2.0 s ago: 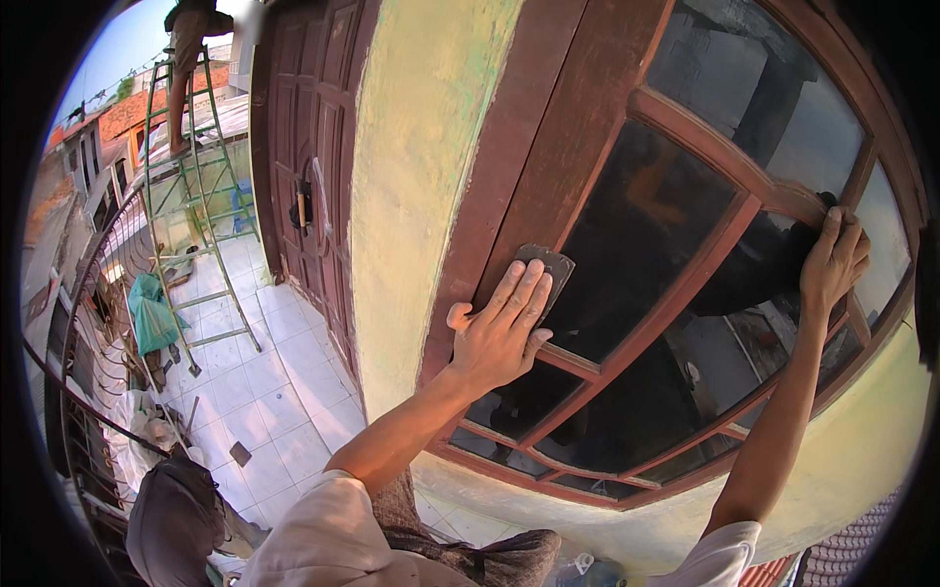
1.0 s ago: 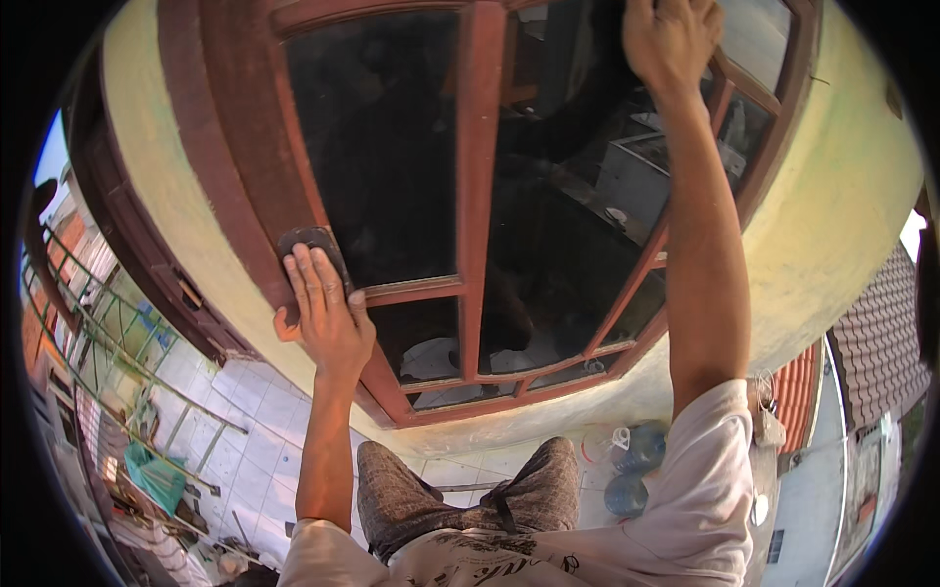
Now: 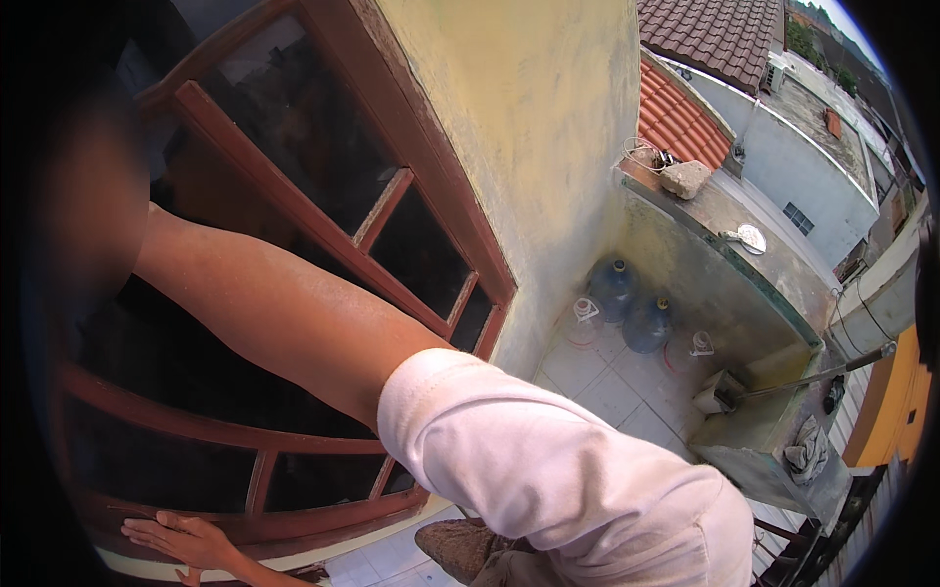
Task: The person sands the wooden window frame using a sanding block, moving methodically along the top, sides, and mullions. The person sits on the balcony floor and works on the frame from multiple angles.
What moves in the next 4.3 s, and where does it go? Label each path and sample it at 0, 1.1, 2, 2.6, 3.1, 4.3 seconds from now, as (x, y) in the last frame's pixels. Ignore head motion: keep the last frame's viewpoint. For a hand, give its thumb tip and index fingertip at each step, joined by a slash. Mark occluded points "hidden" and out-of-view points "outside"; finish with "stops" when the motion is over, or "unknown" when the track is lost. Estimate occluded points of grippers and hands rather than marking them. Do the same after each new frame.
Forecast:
dark sanding block: (147, 527) (185, 474) (88, 485) hidden (76, 467) (89, 453)
left hand: (138, 508)/(111, 516) (226, 475)/(188, 476) (114, 482)/(83, 475) unknown
right hand: (50, 229)/(53, 198) (113, 91)/(129, 58) (103, 130)/(109, 102) (95, 146)/(101, 120) (101, 143)/(107, 121) (104, 129)/(113, 106)

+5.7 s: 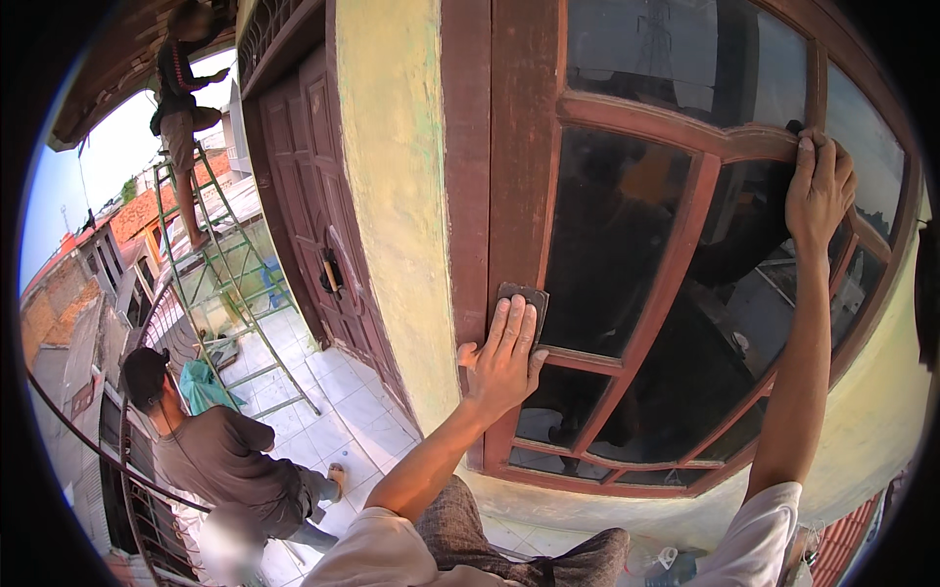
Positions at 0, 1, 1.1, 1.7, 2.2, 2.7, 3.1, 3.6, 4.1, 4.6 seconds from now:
dark sanding block: (517, 316) (557, 219) (535, 273) (535, 285) (525, 274) (548, 190) (550, 88) outside outside (566, 36)
left hand: (545, 333)/(531, 286) (579, 270)/(559, 212) (560, 313)/(544, 261) (559, 307)/(543, 253) (546, 315)/(531, 265) (573, 221)/(555, 161) (584, 118)/(556, 60) outside outside (611, 82)/(572, 26)

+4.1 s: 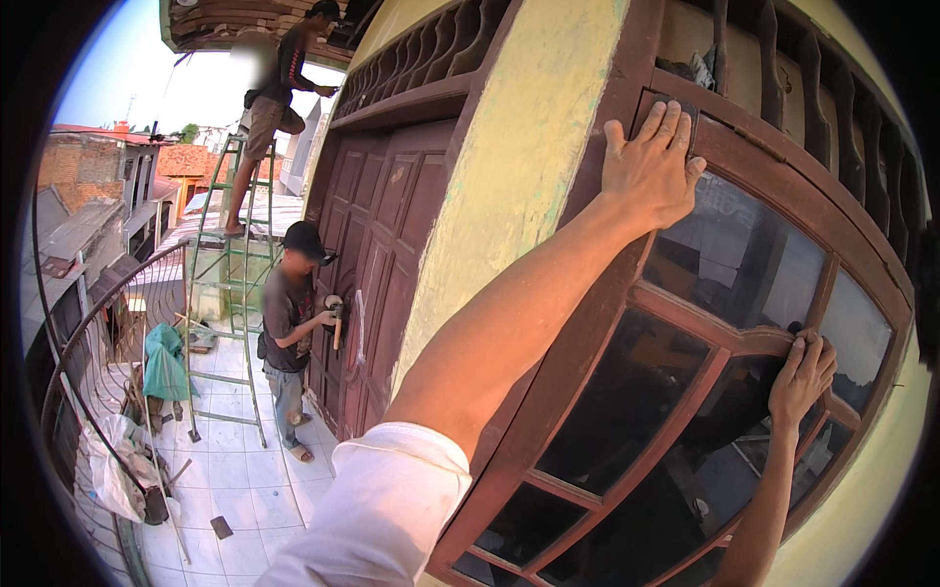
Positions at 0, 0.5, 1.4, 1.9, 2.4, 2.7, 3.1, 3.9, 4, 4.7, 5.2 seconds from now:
dark sanding block: (664, 129) (645, 227) (598, 337) (610, 288) (607, 299) (569, 375) (564, 388) (545, 404) (501, 484) (545, 552) (705, 447)
left hand: (696, 162)/(680, 116) (664, 275)/(651, 220) (611, 384)/(612, 329) (629, 345)/(620, 289) (623, 359)/(616, 306) (582, 413)/(580, 366) (575, 425)/(574, 379) (551, 442)/(554, 401) (505, 513)/(514, 479) outside/(543, 554) (511, 532)/(529, 505)
right hand: (801, 342)/(806, 333) (802, 345)/(809, 334) (806, 342)/(812, 331) (809, 340)/(817, 328) (810, 341)/(818, 327) (807, 342)/(815, 329) (806, 340)/(814, 328) (803, 337)/(813, 321) (802, 339)/(814, 322) (552, 556)/(541, 540) (694, 456)/(711, 433)

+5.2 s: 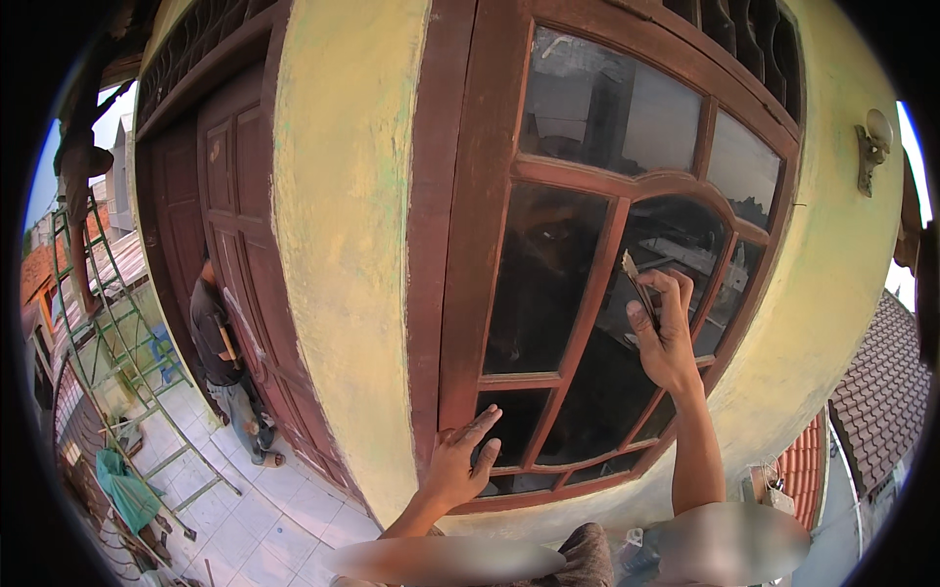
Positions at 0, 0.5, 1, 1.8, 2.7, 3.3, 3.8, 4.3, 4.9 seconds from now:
dark sanding block: (639, 291) (619, 189) (609, 191) (631, 196) (584, 169) (673, 239) (568, 345) (555, 371) (554, 193)
left hand: (498, 444)/(497, 410) (358, 528)/(352, 511) (371, 515)/(371, 500) (489, 311)/(498, 276) (473, 322)/(480, 292) (481, 318)/(490, 281) (541, 332)/(544, 322) (527, 367)/(531, 356) (456, 427)/(457, 408)
right hand: (632, 302)/(639, 276) (580, 200)/(594, 178) (581, 202)/(599, 180) (611, 223)/(603, 195) (579, 205)/(566, 179) (671, 259)/(667, 237) (565, 380)/(583, 338) (556, 410)/(556, 372) (532, 225)/(541, 183)

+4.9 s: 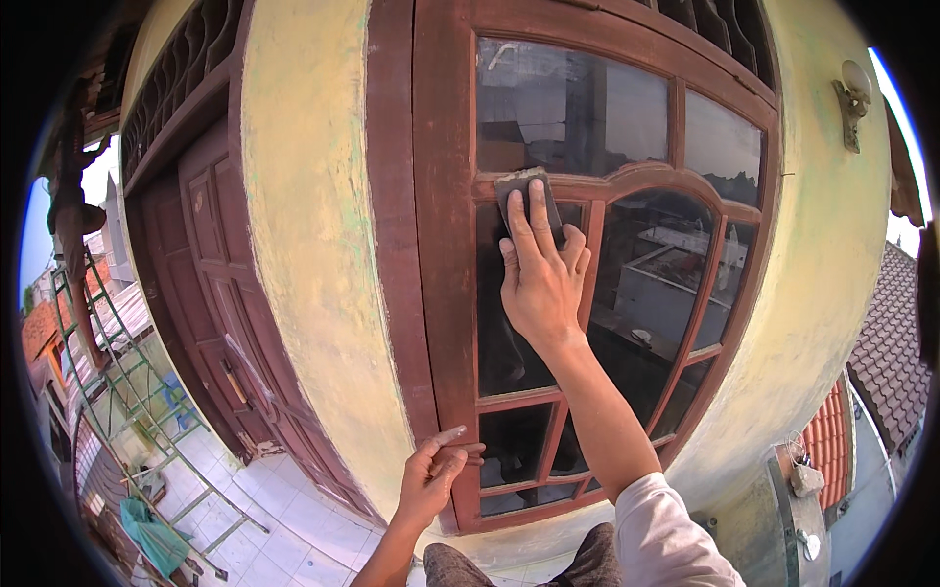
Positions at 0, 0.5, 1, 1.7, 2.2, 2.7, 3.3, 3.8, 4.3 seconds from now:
dark sanding block: (529, 207) (523, 200) (554, 190) (608, 197) (533, 171) (585, 179) (607, 183) (491, 177) (550, 179)
left hand: (462, 452)/(462, 432) (441, 455)/(442, 431) (460, 241)/(442, 168) (487, 247)/(465, 176) (468, 249)/(437, 182) (477, 246)/(446, 178) (474, 247)/(443, 180) (464, 251)/(429, 186) (470, 249)/(435, 186)
right hand: (511, 243)/(514, 199) (495, 228)/(508, 187) (526, 215)/(540, 177) (600, 228)/(580, 194) (565, 210)/(530, 185) (581, 210)/(548, 185) (603, 214)/(577, 186) (520, 212)/(487, 187) (550, 216)/(521, 189)

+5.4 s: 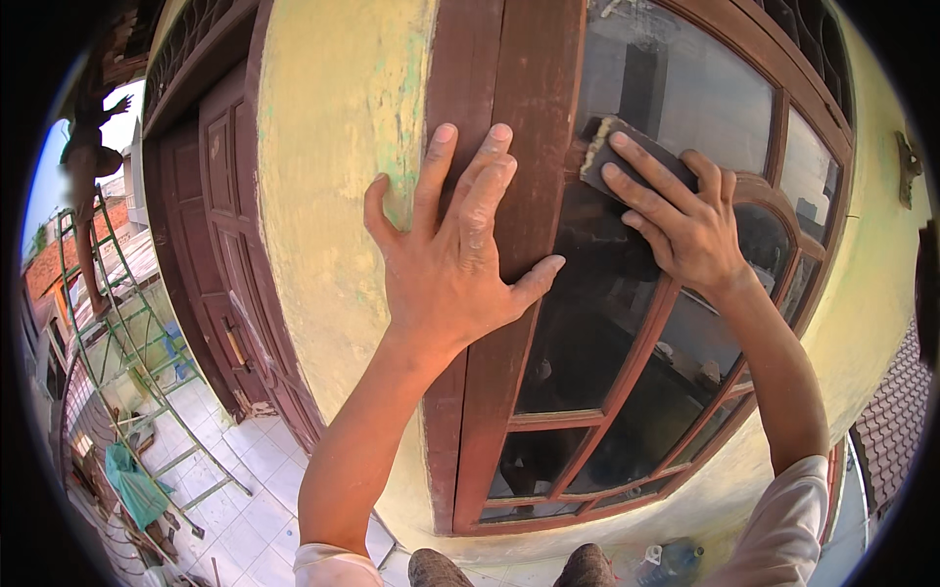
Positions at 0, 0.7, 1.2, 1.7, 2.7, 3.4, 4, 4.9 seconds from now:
dark sanding block: (636, 166) (649, 173) (569, 148) (675, 168) (700, 199) (649, 207) (650, 210) (636, 211)
left hand: (541, 251)/(508, 158) (545, 258)/(516, 165) (520, 252)/(486, 162) (526, 248)/(504, 161) (492, 256)/(483, 179) (494, 259)/(478, 184) (515, 263)/(496, 190) (514, 265)/(496, 189)
right hand: (630, 212)/(609, 173) (646, 223)/(615, 180) (578, 204)/(542, 160) (649, 215)/(625, 173) (658, 225)/(656, 180) (624, 224)/(654, 190) (621, 228)/(641, 193) (633, 223)/(655, 188)

